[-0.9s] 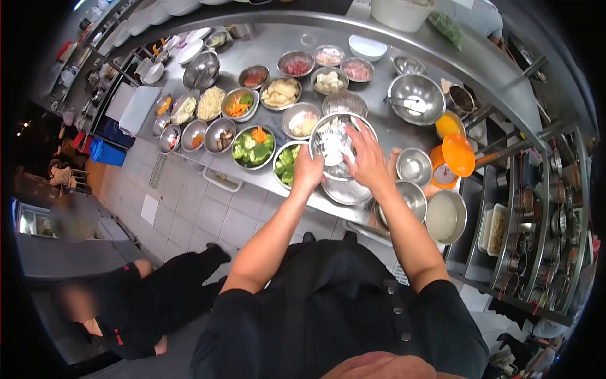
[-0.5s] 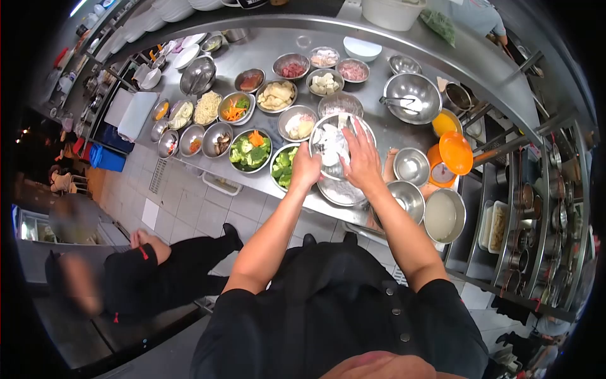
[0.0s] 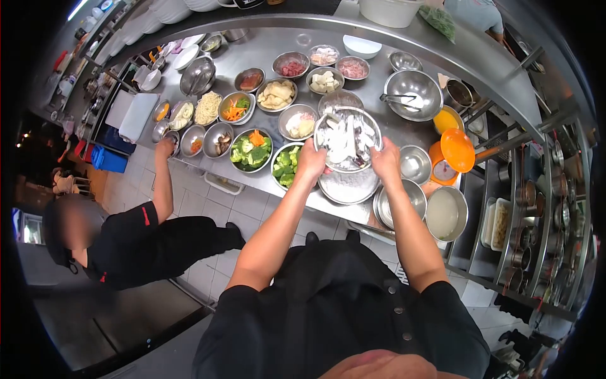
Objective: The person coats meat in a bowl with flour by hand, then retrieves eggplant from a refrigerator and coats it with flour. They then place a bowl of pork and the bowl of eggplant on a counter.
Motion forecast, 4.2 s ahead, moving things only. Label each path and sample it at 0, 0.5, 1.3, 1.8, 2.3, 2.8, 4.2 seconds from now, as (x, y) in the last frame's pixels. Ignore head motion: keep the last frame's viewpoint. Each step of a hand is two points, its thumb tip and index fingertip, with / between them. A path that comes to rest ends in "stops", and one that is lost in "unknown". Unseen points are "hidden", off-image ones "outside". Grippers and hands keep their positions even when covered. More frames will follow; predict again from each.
steel bowl of floured eggplant: (347, 139) (361, 152) (359, 126) (284, 107) (316, 101) (293, 119) (220, 165)
empty steel mixing bowl: (403, 204) (403, 204) (403, 204) (403, 204) (403, 204) (403, 204) (232, 191)
left hand: (324, 149)/(324, 140) (340, 158)/(336, 155) (337, 137)/(337, 129) (274, 122)/(275, 117) (307, 114)/(308, 110) (284, 129)/(285, 126) (193, 265)/(192, 263)
right hand: (370, 149)/(379, 141) (358, 169)/(350, 145) (364, 145)/(363, 115) (405, 161)/(408, 145) (438, 190)/(442, 180) (436, 211)/(437, 207) (259, 174)/(253, 166)

